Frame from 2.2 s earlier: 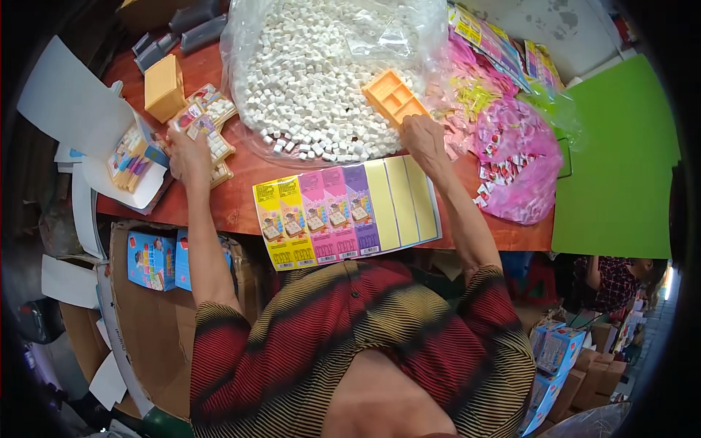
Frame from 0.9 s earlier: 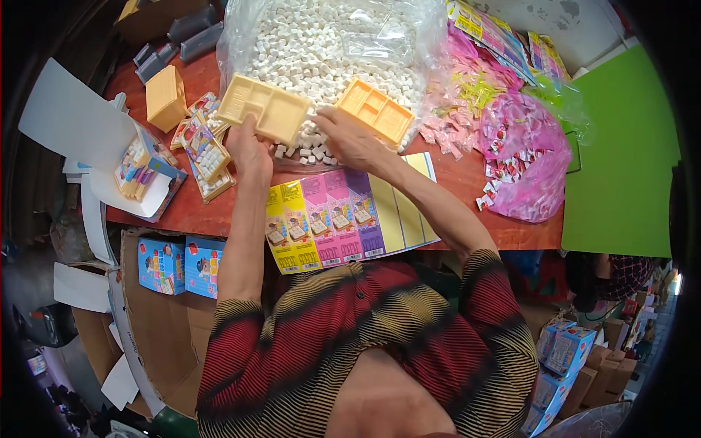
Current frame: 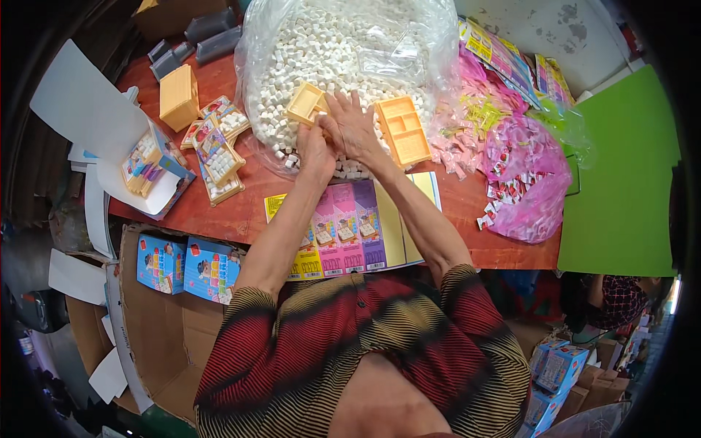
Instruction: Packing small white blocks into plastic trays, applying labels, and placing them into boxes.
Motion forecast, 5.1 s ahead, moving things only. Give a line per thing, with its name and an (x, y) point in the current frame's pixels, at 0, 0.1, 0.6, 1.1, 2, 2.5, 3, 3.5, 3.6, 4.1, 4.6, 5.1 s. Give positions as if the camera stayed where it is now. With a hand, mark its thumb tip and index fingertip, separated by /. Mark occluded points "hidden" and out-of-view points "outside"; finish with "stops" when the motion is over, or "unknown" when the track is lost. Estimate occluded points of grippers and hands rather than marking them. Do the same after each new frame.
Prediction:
orange empty compartment tray: (403, 131) (403, 131) (403, 131) (403, 131) (397, 131) (309, 77) (312, 117) stops
pale yellow compartment tray: (318, 111) (319, 112) (335, 117) (337, 117) (327, 135) (292, 158) (325, 154) (353, 159) (360, 160) (369, 163) (380, 162) (401, 170)
handful of small white blocks: hidden hidden (344, 123) (341, 130) (335, 142) (297, 170) (328, 166) (356, 173) (363, 175) (371, 177) (382, 176) (401, 185)
red and white sachet: hidden hidden hidden hidden hidden (486, 222) (484, 219) (464, 179) (456, 170) (468, 175) (477, 133) (446, 144)
left hand: (321, 115)/(320, 106) (322, 116)/(323, 107) (326, 116)/(335, 108) (329, 120)/(342, 115) (306, 129)/(321, 121) (264, 153)/(282, 142) (301, 146)/(318, 140) (332, 148)/(349, 144) (340, 147)/(356, 144) (351, 151)/(363, 147) (364, 149)/(377, 147) (396, 163)/(402, 154)
right hand: (324, 117)/(334, 95) (329, 115)/(337, 94) (364, 121)/(363, 113) (338, 126)/(343, 125) (418, 132)/(424, 132) (328, 82)/(330, 86) (488, 216)/(487, 208) (466, 184)/(467, 181) (459, 178)/(460, 176) (463, 177)/(466, 177) (470, 135)/(478, 141) (435, 152)/(435, 147)

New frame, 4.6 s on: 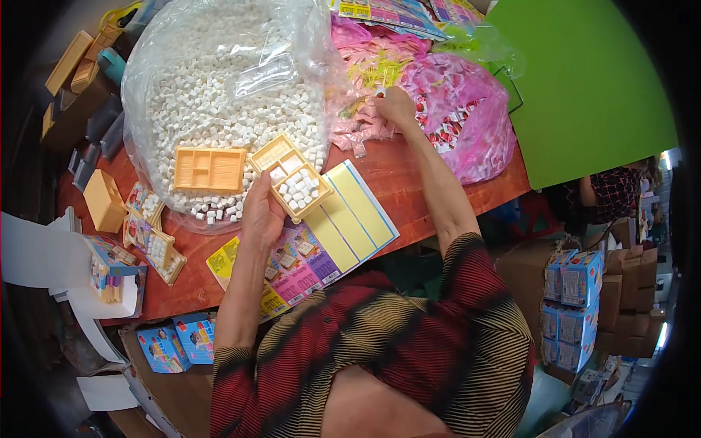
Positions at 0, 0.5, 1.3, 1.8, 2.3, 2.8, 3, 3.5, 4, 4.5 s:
pale yellow compartment tray: (290, 177) (311, 176) (313, 188) (299, 175) (285, 185) (278, 185) (275, 187) (281, 179) (288, 202) (236, 228)
handful of small white blocks: (299, 189) (319, 190) (321, 204) (307, 195) (294, 204) (286, 201) (284, 200) (293, 193) (300, 221) (247, 244)
red and white sachet: (380, 96) (335, 132) (298, 146) (275, 155) (267, 165) (255, 166) (251, 168) (257, 163) (268, 183) (217, 210)
clear plastic lid: hidden hidden hidden (255, 72) (257, 80) (247, 82) (255, 64) (277, 180) (282, 205) (232, 230)
left hand: (268, 174)/(282, 163) (303, 173)/(307, 158) (305, 181)/(309, 165) (287, 176)/(293, 158) (273, 186)/(278, 168) (266, 183)/(268, 163) (261, 184)/(262, 166) (252, 176)/(271, 159) (283, 199)/(283, 186) (230, 222)/(234, 211)
right hand: (377, 101)/(389, 101) (336, 141)/(336, 136) (298, 171)/(290, 150) (297, 154)/(295, 135) (280, 89)/(282, 88) (275, 87)/(277, 84) (286, 53)/(289, 49) (304, 156)/(306, 166) (305, 178)/(304, 184) (305, 201)/(302, 193)

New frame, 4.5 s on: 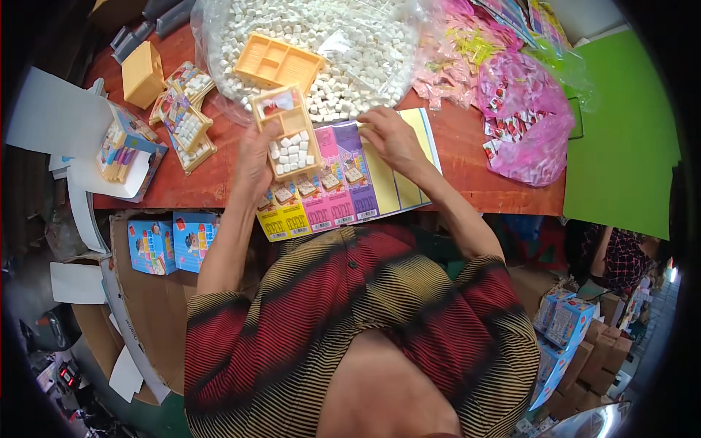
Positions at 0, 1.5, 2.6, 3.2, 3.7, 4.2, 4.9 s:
pale yellow compartment tray: (286, 132) (303, 135) (336, 130) (347, 129) (348, 129) (347, 136) (323, 135)
handful of small white blocks: (291, 152) (295, 158) (346, 162) (356, 152) (355, 156) (345, 160) (272, 154)
red and white sachet: (277, 104) (314, 111) (328, 103) (338, 98) (341, 98) (355, 103) (329, 112)
clear plastic lid: (286, 130) (302, 134) (333, 123) (347, 129) (348, 130) (345, 137) (314, 138)
purple label strip: (356, 171) (363, 186) (359, 138) (344, 123) (335, 132) (334, 126) (305, 145)
left hand: (283, 123)/(289, 115) (306, 125)/(310, 113) (335, 119)/(336, 105) (331, 117)/(341, 111) (333, 118)/(337, 104) (331, 109)/(338, 103) (318, 140)/(323, 135)
right hand: (367, 131)/(365, 122) (371, 153)/(362, 141) (426, 99)/(433, 89) (394, 101)/(399, 97) (376, 119)/(383, 104) (367, 127)/(355, 125) (336, 140)/(326, 128)

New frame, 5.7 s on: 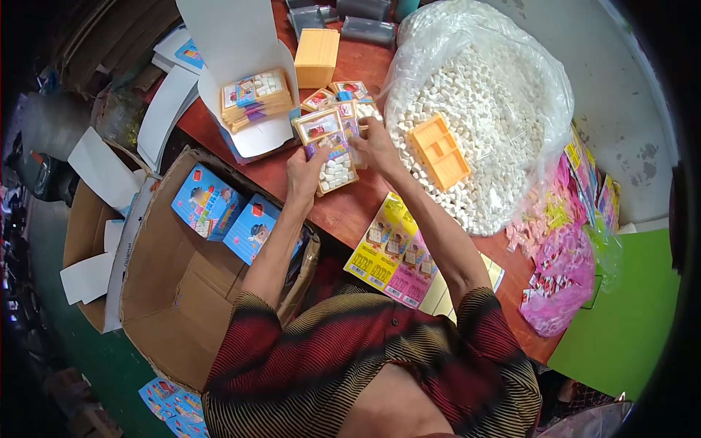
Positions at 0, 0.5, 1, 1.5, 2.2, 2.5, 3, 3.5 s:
pale yellow compartment tray: (326, 151) (334, 163) (334, 197) (332, 151) (329, 153) (331, 160) (344, 179) (360, 186)
handful of small white blocks: (335, 172) (341, 184) (341, 217) (349, 169) (346, 168) (347, 176) hidden hidden
red and white sachet: (320, 128) (328, 136) (322, 170) (315, 136) (309, 140) (311, 145) hidden hidden
clear plastic lid: (326, 151) (334, 163) (334, 197) (332, 151) (329, 153) (331, 160) hidden hidden
purple label strip: (326, 148) (334, 156) (335, 187) (336, 144) (330, 145) (332, 152) hidden hidden
filled tray with purple label: (349, 123) (343, 143) (335, 171) hidden hidden hidden (340, 167) (355, 175)
filled labeled tray: hidden hidden hidden hidden hidden hidden (339, 158) (353, 167)
filled tray with blue label: (357, 99) (357, 99) (357, 99) (357, 93) (336, 118) (340, 121) (337, 145) (350, 158)
filled tray with blue label: (322, 103) (322, 103) (322, 103) (322, 103) (321, 112) (325, 120) (327, 129) (342, 147)
left hand: (329, 150)/(328, 148) (336, 157)/(334, 151) (339, 187)/(341, 176) (340, 148)/(332, 136) (333, 147)/(321, 138) (335, 154)/(326, 142) (361, 196)/(315, 149) (370, 207)/(337, 163)
right hand: (352, 140)/(363, 125) (355, 164)/(351, 163) (362, 194)/(353, 194) (347, 105)/(375, 91) (340, 125)/(344, 108) (349, 139)/(344, 132) (355, 184)/(346, 140) (350, 213)/(343, 169)

